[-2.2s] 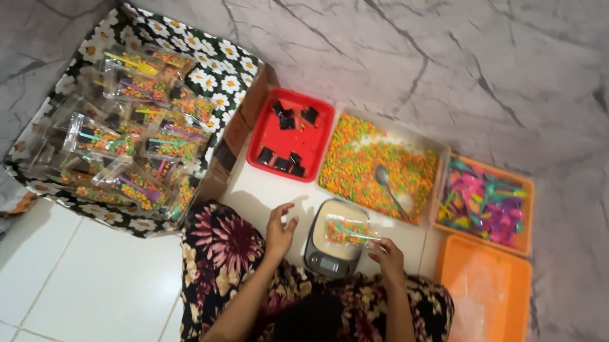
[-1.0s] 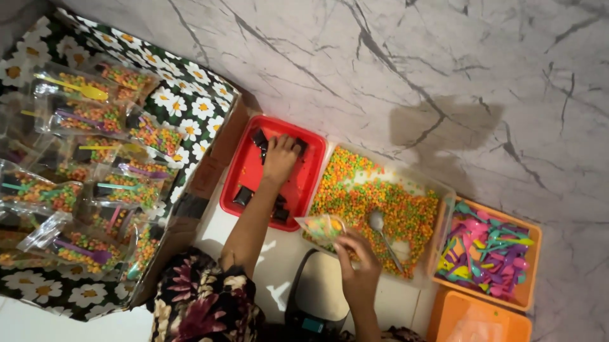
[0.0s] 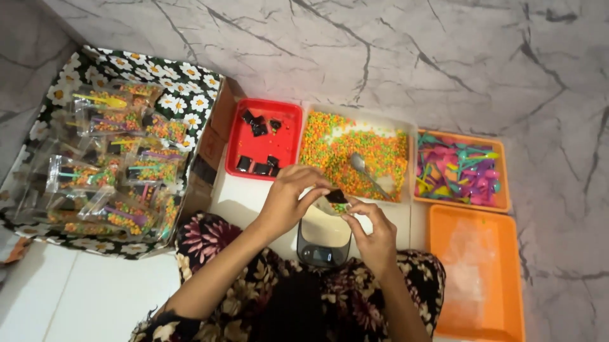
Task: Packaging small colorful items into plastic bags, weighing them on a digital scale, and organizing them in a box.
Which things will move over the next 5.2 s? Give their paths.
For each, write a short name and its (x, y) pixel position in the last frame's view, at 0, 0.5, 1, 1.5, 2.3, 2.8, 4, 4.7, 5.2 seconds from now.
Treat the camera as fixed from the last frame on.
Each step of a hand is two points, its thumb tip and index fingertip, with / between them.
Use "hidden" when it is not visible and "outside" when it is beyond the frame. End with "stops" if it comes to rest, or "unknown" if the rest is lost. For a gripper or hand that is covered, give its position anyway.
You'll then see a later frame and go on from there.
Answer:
clear candy bag with teal spoon: (337, 206) (328, 228) (339, 231) (342, 230) (323, 249) (334, 259) (334, 277) (291, 233) (114, 168)
small dark chocolate packet: (336, 197) (338, 241) (362, 250) (366, 245) hidden hidden hidden hidden hidden
left hand: (328, 194)/(329, 190) (331, 232)/(331, 232) (349, 251)/(354, 240) (349, 253)/(347, 248) (343, 275)/(344, 244) (348, 265)/(351, 254) (342, 263)/(343, 256) (265, 226)/(267, 219) (61, 169)/(59, 172)
right hand: (342, 215)/(350, 212) (343, 239)/(344, 246) (361, 244)/(369, 247) (365, 253)/(370, 250) (357, 268)/(345, 262) (363, 267)/(369, 236) (348, 265)/(356, 245) (361, 219)/(367, 198) unknown

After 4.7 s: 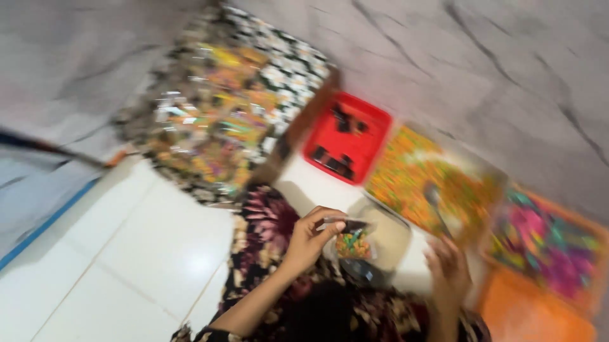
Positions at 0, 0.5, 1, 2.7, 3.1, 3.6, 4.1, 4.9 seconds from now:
clear candy bag with teal spoon: (353, 241) (221, 120) (237, 101) stops
clear plastic bag: hidden hidden hidden outside outside (417, 325) outside (431, 332)
left hand: (342, 227)/(345, 220) (189, 109)/(185, 110) (273, 142)/(260, 122) (322, 279)/(323, 254) (373, 268)/(387, 246) outside/(412, 340) outside (422, 341)/(421, 297)

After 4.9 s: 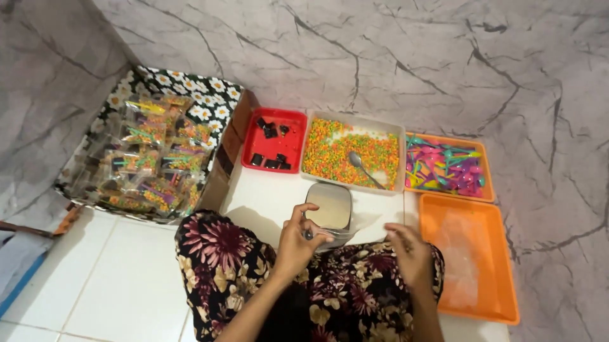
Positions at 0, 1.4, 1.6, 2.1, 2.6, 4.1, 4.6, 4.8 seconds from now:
clear plastic bag: (335, 228) (337, 238) (334, 231) (349, 210) (363, 206) (353, 210) (333, 247) (324, 242)
yellow plastic spoon: hidden hidden hidden (410, 178) (411, 171) (394, 182) (367, 192) (354, 197)
left hand: (333, 239)/(319, 205) (342, 257)/(345, 234) (344, 246)/(342, 225) (362, 226)/(355, 204) (375, 221)/(370, 196) (364, 226)/(360, 200) (341, 262)/(342, 240) (339, 259)/(339, 230)
right hand: (387, 237)/(383, 229) (360, 252)/(356, 248) (390, 225)/(386, 222) (408, 190)/(408, 182) (402, 184)/(401, 178) (404, 201)/(403, 196) (339, 234)/(336, 241) (333, 236)/(324, 241)

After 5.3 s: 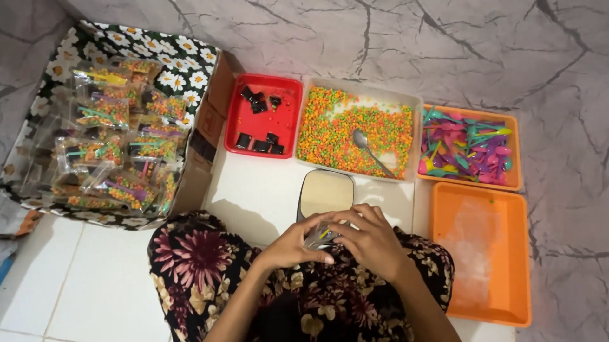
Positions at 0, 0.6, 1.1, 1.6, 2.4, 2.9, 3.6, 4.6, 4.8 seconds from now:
clear plastic bag: (322, 237) (322, 222) (302, 205) (298, 200) (322, 156) (348, 137) (318, 128) (337, 134) (354, 131)
yellow plastic spoon: (324, 234) (312, 216) (304, 204) (302, 198) hidden hidden (319, 127) hidden hidden
metal spoon: (371, 152) (371, 152) (369, 148) (364, 144) (378, 129) (395, 117) (397, 151) (384, 115) (388, 113)
left hand: (334, 266)/(338, 215) (335, 239)/(336, 218) (319, 218)/(310, 191) (318, 216)/(305, 187) (339, 178)/(325, 145) (364, 155)/(353, 122) (342, 141)/(314, 108) (351, 155)/(336, 122) (361, 151)/(350, 117)
right hand: (336, 235)/(330, 229) (337, 219)/(334, 224) (387, 168)/(389, 167) (384, 147)/(384, 148) (400, 121)/(404, 114) (415, 105)/(417, 87) (407, 142)/(406, 132) (422, 102)/(427, 89) (404, 107)/(405, 90)

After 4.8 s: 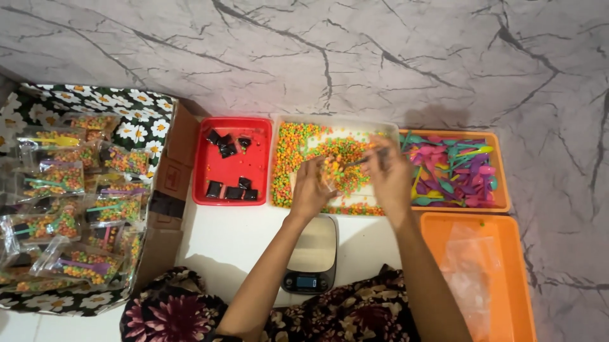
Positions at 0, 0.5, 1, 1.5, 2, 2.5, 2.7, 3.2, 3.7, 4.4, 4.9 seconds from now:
clear plastic bag: (329, 175) (313, 173) (296, 167) (291, 181) (328, 171) (327, 170) (323, 181) (298, 179) (285, 178) (318, 167) (313, 196)
yellow plastic spoon: hidden (315, 178) (303, 180) hidden hidden hidden (327, 195) (301, 193) hidden hidden (309, 214)
metal spoon: (358, 161) (377, 161) (344, 186) (346, 187) (359, 161) (380, 165) (384, 181) (355, 192) (351, 184) (373, 163) (362, 191)
left hand: (339, 195)/(324, 161) (332, 178)/(312, 150) (310, 170)/(287, 145) (316, 196)/(289, 166) (341, 189)/(326, 153) (344, 182)/(329, 151) (321, 165)/(322, 148) (301, 172)/(291, 150) (308, 193)/(290, 159) (337, 180)/(319, 151) (308, 188)/(307, 172)
right hand: (373, 155)/(371, 139) (398, 168)/(397, 161) (362, 188)/(359, 183) (371, 179)/(376, 170) (380, 154)/(384, 133) (400, 184)/(403, 169) (402, 191)/(403, 179) (374, 196)/(372, 189) (379, 184)/(382, 173) (412, 169)/(421, 152) (388, 204)/(405, 192)

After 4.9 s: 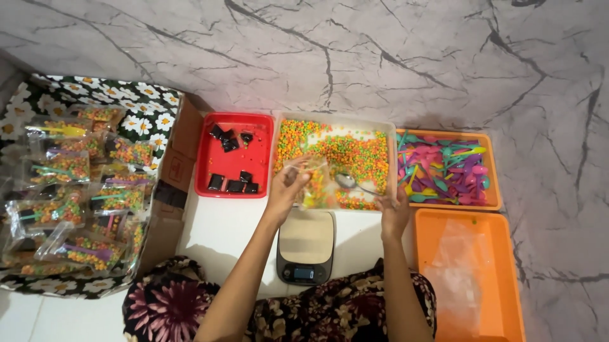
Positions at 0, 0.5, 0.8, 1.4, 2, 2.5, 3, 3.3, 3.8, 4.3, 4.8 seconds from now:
clear plastic bag: (314, 182) (301, 237) (296, 263) (316, 233) (312, 233) (312, 233) (306, 221) (287, 208) (284, 204) (275, 201) (267, 181)
yellow plastic spoon: (310, 197) (294, 246) (284, 278) (308, 234) (302, 233) (302, 233) (293, 222) hidden hidden hidden hidden
metal spoon: (360, 187) (346, 175) stops
left hand: (310, 176)/(309, 162) (295, 220)/(308, 200) (262, 239)/(270, 219) (250, 265)/(248, 267) (256, 253)/(254, 257) (249, 258)/(253, 260) (256, 238)/(255, 231) (237, 213)/(236, 204) (218, 164)/(217, 153) (222, 137)/(217, 129) (214, 137)/(210, 125)
right hand: (385, 198)/(400, 188) (308, 236)/(314, 198) (325, 248)/(327, 241) (341, 232)/(347, 223) (361, 244)/(366, 234) (353, 241)/(357, 232) (326, 224)/(329, 221) (300, 218)/(301, 213) (295, 215)/(297, 209) (282, 213)/(284, 208) (270, 194)/(272, 188)

